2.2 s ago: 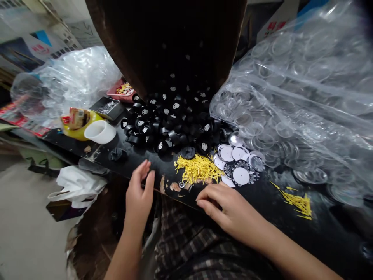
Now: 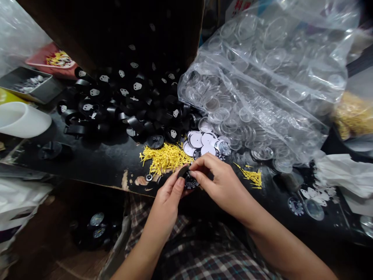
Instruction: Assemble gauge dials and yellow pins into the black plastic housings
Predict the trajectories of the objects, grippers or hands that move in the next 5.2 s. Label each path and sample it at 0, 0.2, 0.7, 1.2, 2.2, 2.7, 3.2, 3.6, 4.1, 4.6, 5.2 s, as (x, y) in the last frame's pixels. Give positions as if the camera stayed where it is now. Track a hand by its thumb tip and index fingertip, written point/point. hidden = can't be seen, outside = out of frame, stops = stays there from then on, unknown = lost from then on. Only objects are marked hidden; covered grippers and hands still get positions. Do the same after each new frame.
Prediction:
black round plastic housing: (187, 177) (188, 180) (163, 184) (166, 174) (173, 174) (160, 168) (177, 172) (177, 175) (176, 175) (190, 175) (188, 174)
printed gauge dial disc: (190, 180) (190, 183) (164, 184) (167, 174) (175, 176) (160, 169) (178, 174) (183, 175) (188, 175) (192, 175) (189, 174)
yellow pointer pin: hidden hidden hidden hidden (187, 171) (180, 173) (180, 177) (180, 181) (187, 178) (192, 176) (189, 174)
left hand: (181, 178)/(185, 167) (187, 182)/(189, 170) (163, 186)/(164, 176) (165, 175)/(165, 165) (175, 176)/(174, 164) (165, 172)/(162, 157) (182, 177)/(180, 168) (180, 179)/(181, 171) (176, 177)/(176, 171) (183, 179)/(183, 167) (180, 175)/(183, 165)
right hand: (194, 172)/(193, 173) (193, 176)/(193, 170) (186, 165)/(185, 164) (184, 165)/(186, 165) (189, 172)/(192, 173) (186, 174)/(188, 178) (186, 177)/(190, 183) (186, 182)/(193, 191) (186, 175)/(186, 178) (233, 131)/(229, 122) (239, 125)/(236, 119)

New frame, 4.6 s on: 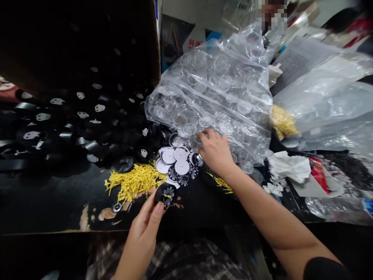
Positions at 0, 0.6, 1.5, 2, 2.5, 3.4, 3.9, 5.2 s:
black round plastic housing: (166, 195) (163, 195) (134, 209) hidden hidden hidden hidden hidden
black round plastic housing: hidden hidden hidden hidden (70, 146) (148, 182) (160, 185) (131, 188)
printed gauge dial disc: hidden hidden hidden hidden (186, 171) (175, 176) (162, 187) (131, 189)
clear round plastic cover: hidden (209, 135) (136, 209) hidden hidden hidden hidden hidden
left hand: (157, 201)/(158, 188) (153, 198)/(157, 186) (138, 213)/(143, 194) (74, 177)/(72, 152) (75, 158)/(67, 145) (137, 180)/(149, 170) (156, 190)/(158, 177) (125, 189)/(131, 176)
right hand: (203, 144)/(199, 136) (205, 139)/(202, 134) (128, 190)/(141, 204) (140, 202)/(141, 210) (182, 173)/(182, 165) (176, 175)/(172, 166) (167, 182)/(168, 179) (151, 185)/(155, 187)

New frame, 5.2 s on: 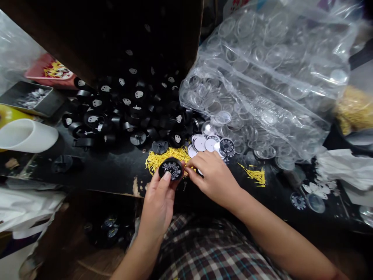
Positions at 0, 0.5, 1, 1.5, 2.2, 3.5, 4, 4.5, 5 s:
black round plastic housing: (171, 170) (182, 167) (182, 173) (182, 172) (191, 170) hidden hidden hidden hidden
black round plastic housing: (138, 138) (138, 138) (138, 138) (138, 138) (138, 138) (138, 138) (139, 146) (180, 181) (188, 182)
printed gauge dial disc: (171, 170) (183, 169) hidden hidden (192, 170) hidden hidden hidden hidden
yellow pointer pin: (185, 167) (183, 172) (184, 179) (188, 175) (192, 170) hidden hidden hidden hidden
left hand: (167, 170)/(169, 159) (185, 174)/(182, 163) (184, 178)/(183, 169) (182, 173)/(183, 167) (185, 171)/(189, 164) (125, 195)/(119, 179) (139, 152)/(133, 142) (173, 172)/(177, 168) (180, 172)/(188, 171)
right hand: (186, 169)/(189, 171) (191, 172)/(193, 176) (189, 179)/(197, 188) (192, 171)/(190, 174) (228, 140)/(225, 137) (176, 180)/(177, 184) (180, 181)/(180, 181) (183, 196)/(174, 168) (223, 149)/(224, 139)

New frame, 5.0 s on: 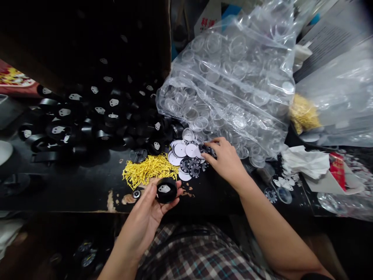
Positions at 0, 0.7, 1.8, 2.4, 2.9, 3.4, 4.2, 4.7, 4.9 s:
black round plastic housing: (166, 190) (153, 178) (169, 185) (141, 184) (151, 191) (166, 177) (135, 189) (147, 184) (138, 186)
printed gauge dial disc: (207, 152) (172, 176) (169, 187) (139, 185) (150, 193) (166, 177) (134, 190) (144, 185) (135, 188)
left hand: (157, 180)/(168, 178) (141, 178)/(155, 166) (171, 189)/(169, 178) (145, 186)/(146, 177) (150, 192)/(152, 181) (169, 177)/(172, 172) (137, 190)/(138, 182) (145, 187)/(147, 176) (139, 189)/(144, 178)
right hand: (203, 153)/(203, 144) (176, 180)/(173, 171) (174, 182)/(179, 177) (174, 181)/(176, 182) (168, 187)/(172, 189) (218, 179)/(216, 182) (169, 172)/(168, 172) (166, 177)/(169, 179) (169, 179)/(171, 181)

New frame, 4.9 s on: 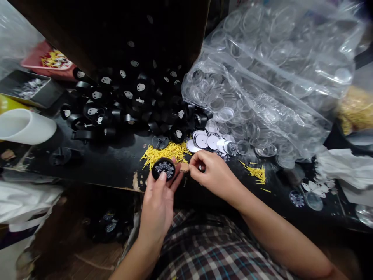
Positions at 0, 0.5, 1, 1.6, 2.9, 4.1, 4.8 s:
black round plastic housing: (163, 170) (178, 173) (185, 167) (185, 175) (196, 171) (111, 207) hidden
printed gauge dial disc: (164, 170) (178, 174) (186, 168) hidden (196, 172) hidden hidden
yellow pointer pin: (185, 171) (191, 172) (186, 172) (188, 181) (196, 172) hidden hidden
clear round plastic cover: hidden hidden hidden (233, 149) (239, 151) (113, 208) hidden
left hand: (164, 173)/(168, 163) (176, 173)/(178, 163) (188, 173)/(187, 161) (188, 179)/(187, 168) (186, 170)/(196, 165) (121, 211)/(113, 194) (161, 154)/(145, 137)
right hand: (190, 167)/(192, 169) (194, 172)/(197, 174) (193, 172)/(194, 176) (193, 179)/(201, 188) (241, 152)/(238, 147) (179, 167)/(182, 174) (181, 173)/(178, 166)

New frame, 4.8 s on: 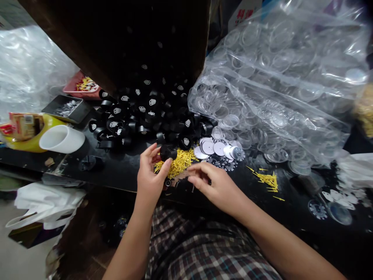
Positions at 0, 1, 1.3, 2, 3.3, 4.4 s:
black round plastic housing: (167, 153) (191, 178) (190, 177) (189, 171) (173, 182) (186, 177)
printed gauge dial disc: hidden (225, 147) (225, 149) (202, 170) (173, 182) (188, 179)
left hand: (170, 160)/(156, 145) (183, 172)/(192, 169) (183, 172)/(192, 169) (182, 173)/(184, 164) (172, 181)/(174, 173) (190, 181)/(188, 173)
right hand: (188, 179)/(186, 172) (219, 150)/(218, 145) (221, 147)/(220, 143) (205, 171)/(196, 166) (192, 168)/(194, 170) (195, 182)/(200, 188)

